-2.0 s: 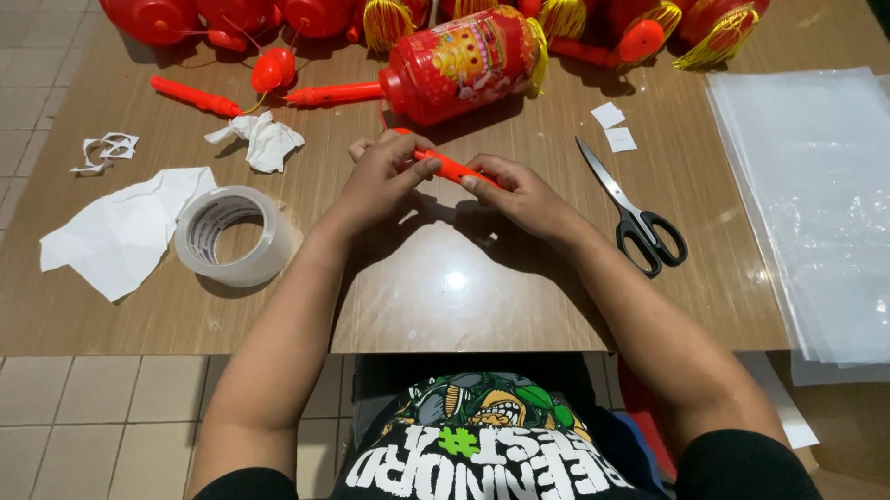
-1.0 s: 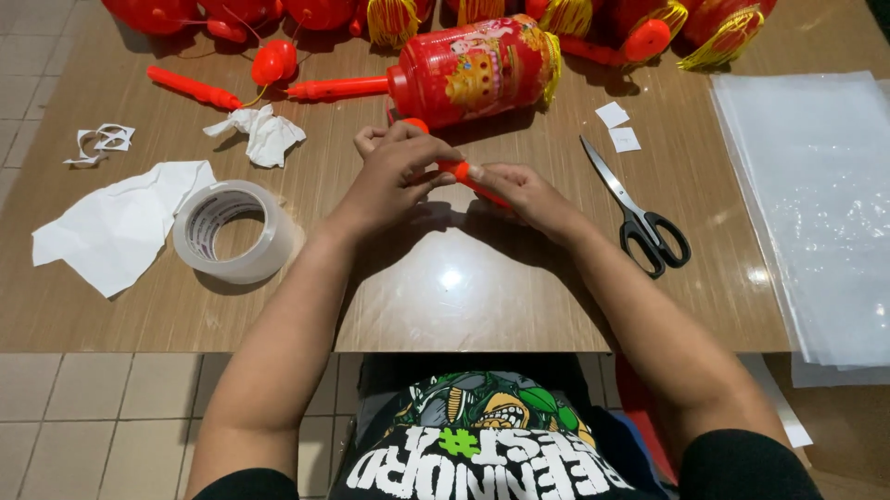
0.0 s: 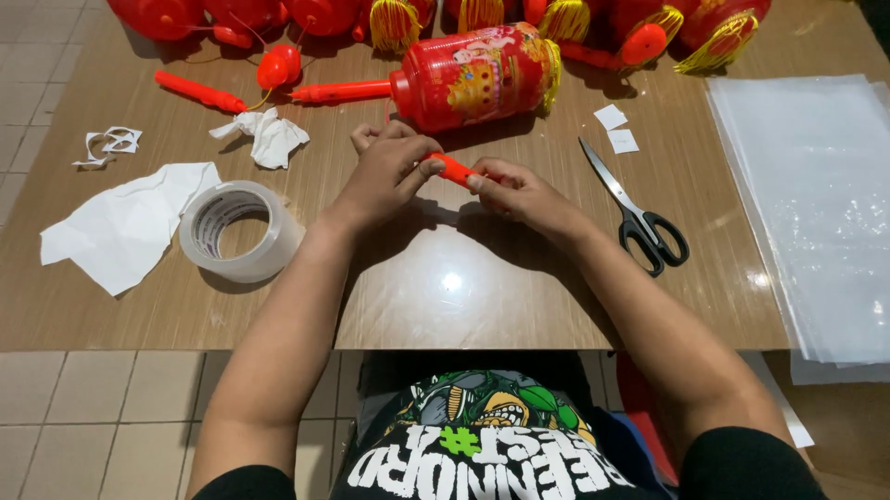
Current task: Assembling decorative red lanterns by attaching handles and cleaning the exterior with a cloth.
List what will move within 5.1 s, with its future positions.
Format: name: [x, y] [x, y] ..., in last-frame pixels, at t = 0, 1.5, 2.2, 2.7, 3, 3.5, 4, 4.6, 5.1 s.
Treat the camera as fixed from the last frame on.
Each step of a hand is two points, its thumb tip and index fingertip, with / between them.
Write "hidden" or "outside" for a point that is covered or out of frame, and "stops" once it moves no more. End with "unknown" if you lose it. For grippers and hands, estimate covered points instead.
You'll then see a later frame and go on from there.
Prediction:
red decorated lantern with yellow tassel: [473, 75] [473, 75] [473, 75] [475, 70] [479, 78] [531, 79] [523, 131] [487, 144] [419, 120]
red plastic lantern handle tube: [462, 175] [469, 177] [473, 170] [505, 134] [532, 107] [593, 109] [588, 139] [645, 113] [586, 93]
small red handle cap on yellow cord: [432, 160] [433, 163] [441, 158] [476, 110] [502, 68] [601, 60] [598, 103] [686, 37] [598, 46]
left hand: [446, 165]/[444, 153] [451, 173]/[437, 172] [437, 146]/[429, 126] [404, 119]/[406, 116] [401, 120]/[405, 113] [429, 157]/[412, 108] [457, 203]/[438, 117] [477, 204]/[419, 112] [415, 157]/[350, 87]
right hand: [468, 177]/[465, 191] [465, 193]/[461, 192] [471, 188]/[469, 183] [501, 154]/[503, 143] [520, 126]/[530, 115] [571, 126]/[570, 106] [567, 166]/[561, 131] [640, 130]/[621, 96] [572, 115]/[575, 116]

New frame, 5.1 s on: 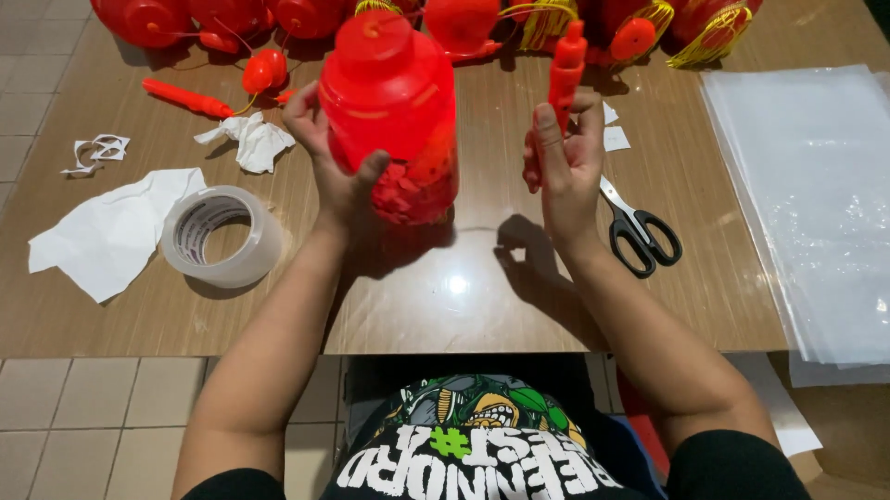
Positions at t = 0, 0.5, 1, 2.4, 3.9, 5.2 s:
red decorated lantern with yellow tassel: [391, 122] [391, 143] [387, 140] [437, 128] [417, 73] [417, 73]
red plastic lantern handle tube: [562, 90] [506, 125] [502, 126] [521, 109] [464, 179] [455, 159]
small red handle cap on yellow cord: [572, 42] [500, 82] [496, 85] [518, 74] [437, 173] [420, 150]
left hand: [389, 160]/[324, 90] [324, 106]/[398, 82] [319, 104]/[393, 84] [438, 181]/[422, 96] [450, 177]/[436, 169] [439, 164]/[429, 148]
right hand: [547, 113]/[553, 114] [509, 127]/[495, 147] [503, 131]/[493, 149] [511, 121]/[507, 130] [459, 202]/[445, 172] [465, 176]/[468, 154]

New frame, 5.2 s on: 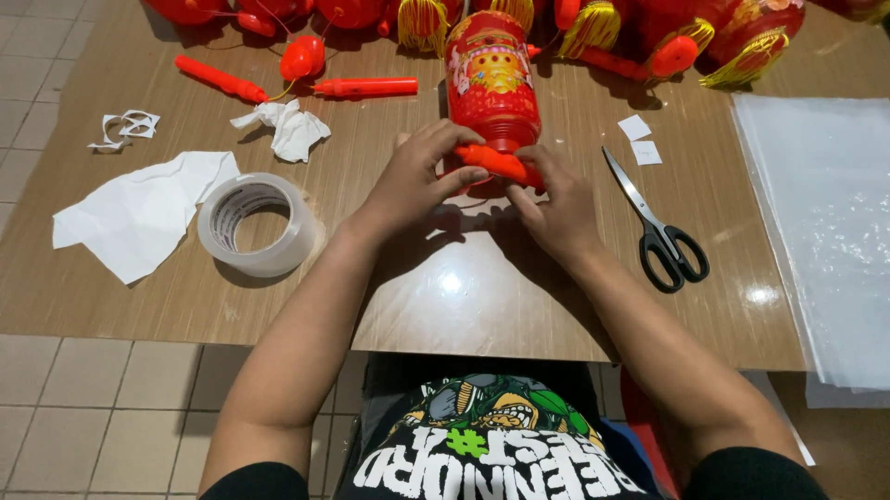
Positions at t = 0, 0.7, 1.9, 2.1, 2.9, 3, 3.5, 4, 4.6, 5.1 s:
red plastic lantern handle tube: [501, 164] [481, 175] [542, 143] [546, 142] [532, 165] [533, 165] [559, 149] [544, 156] [560, 154] [536, 179]
small red handle cap on yellow cord: [469, 153] [446, 155] [505, 230] [484, 255] [398, 174] stops
blue and white AA battery: hidden hidden [538, 119] [544, 116] [477, 191] [467, 199] [475, 197] [479, 209] [464, 174] hidden
blue and white AA battery: hidden hidden hidden hidden hidden hidden hidden [482, 191] [475, 149] [364, 128]
left hand: [487, 168]/[477, 151] [472, 142]/[447, 176] [517, 245]/[513, 215] [521, 240]/[505, 207] [440, 135]/[504, 168] [438, 138]/[504, 170] [442, 143]/[506, 171] [460, 151]/[512, 180] [468, 145]/[470, 148] [382, 133]/[365, 130]
right hand: [506, 182]/[512, 160] [492, 196]/[493, 170] [528, 144]/[540, 132] [533, 142]/[538, 129] [508, 184]/[492, 173] [509, 186]/[490, 175] [532, 172]/[523, 153] [524, 182]/[506, 174] [553, 168]/[551, 133] [531, 195]/[525, 165]

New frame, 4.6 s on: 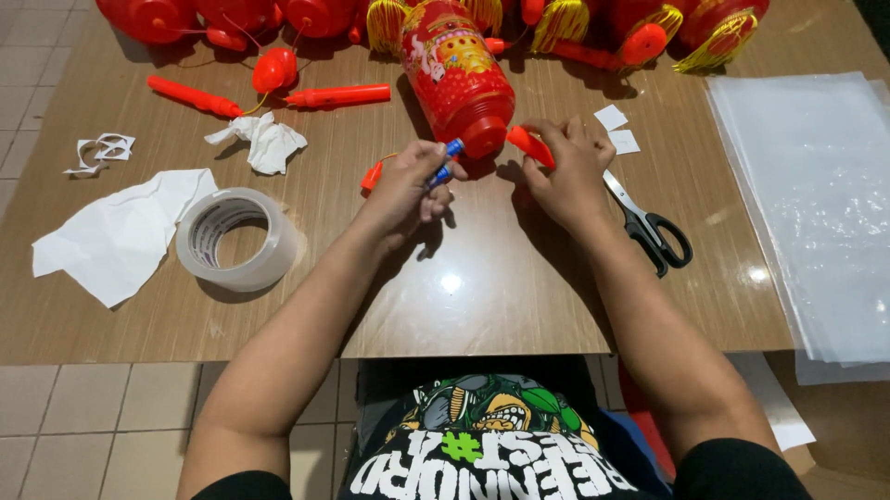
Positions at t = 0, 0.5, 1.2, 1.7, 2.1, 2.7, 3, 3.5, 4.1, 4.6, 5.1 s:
red plastic lantern handle tube: [537, 149] [515, 175] [513, 176] [514, 175] [514, 175] [513, 178] [513, 177] [513, 175] [524, 149] [502, 157] [510, 161]
small red handle cap on yellow cord: [371, 176] [371, 176] [371, 176] [371, 176] [371, 176] [371, 176] [371, 176] [396, 155] [377, 124] [448, 150] [452, 157]
blue and white AA battery: [439, 175] hidden hidden [322, 122] [316, 117] [340, 137] stops
blue and white AA battery: [451, 149] [341, 136] [348, 132] stops
left hand: [442, 145]/[446, 148] [359, 139]/[341, 138] [365, 140]/[347, 131] [359, 121]/[334, 111] [321, 121]/[309, 110] [340, 149]/[334, 119] [371, 148]/[337, 101] [409, 165]/[397, 124] [402, 136]/[392, 96] [448, 173]/[456, 141] [457, 164]/[460, 150]
right hand: [530, 163]/[525, 128] [511, 191]/[502, 162] [509, 192]/[500, 163] [504, 184]/[497, 162] [504, 185]/[497, 162] [502, 186]/[497, 164] [502, 187]/[496, 165] [505, 191]/[499, 162] [508, 164]/[508, 131] [492, 174]/[495, 140] [493, 180]/[491, 147]

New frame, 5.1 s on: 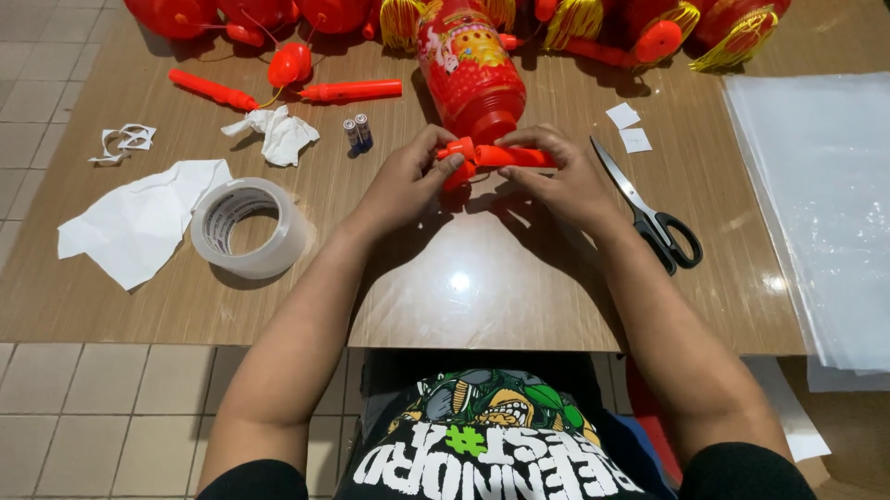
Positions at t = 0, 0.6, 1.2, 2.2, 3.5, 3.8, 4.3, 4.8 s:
red plastic lantern handle tube: [516, 157] [506, 161] [490, 170] [480, 158] [496, 157] [489, 157] [503, 147] [539, 139]
small red handle cap on yellow cord: [458, 151] [456, 165] [458, 160] [443, 143] [440, 146] [443, 146] [447, 134] [500, 195]
left hand: [464, 159]/[467, 146] [461, 163]/[460, 170] [457, 169]/[463, 149] [444, 151]/[451, 130] [447, 144]/[443, 153] [451, 157]/[450, 142] [454, 156]/[451, 116] [362, 113]/[358, 94]
right hand: [499, 176]/[498, 143] [498, 180]/[492, 153] [496, 177]/[481, 158] [501, 168]/[493, 161] [502, 163]/[504, 150] [512, 152]/[507, 167] [507, 161]/[514, 149] [547, 120]/[542, 127]

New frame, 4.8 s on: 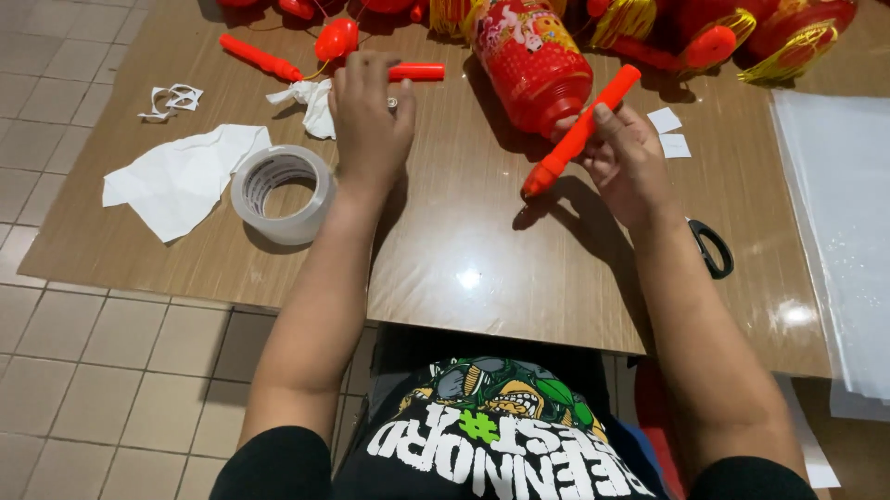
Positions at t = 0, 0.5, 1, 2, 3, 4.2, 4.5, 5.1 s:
red plastic lantern handle tube: [581, 131] [574, 144] [580, 137] [531, 160] [519, 164] [526, 145] [513, 152] [505, 111]
small red handle cap on yellow cord: [537, 182] [570, 204] [582, 196] hidden [556, 184] [562, 141] [558, 155] hidden
crumpled white tissue: [313, 106] [328, 105] [381, 46] [513, 117] [486, 111] [499, 135] [471, 101] [501, 160]
left hand: [407, 89]/[405, 70] [363, 136]/[363, 115] [385, 84]/[381, 63] [526, 111]/[513, 136] [499, 97]/[482, 140] [522, 130]/[488, 153] [492, 94]/[474, 126] [476, 96]/[509, 103]
right hand: [593, 112]/[586, 119] [579, 118]/[569, 126] [584, 114]/[575, 121] [524, 167]/[516, 140] [519, 191]/[520, 150] [535, 158]/[540, 132] [539, 159]/[548, 146] [524, 162]/[524, 138]

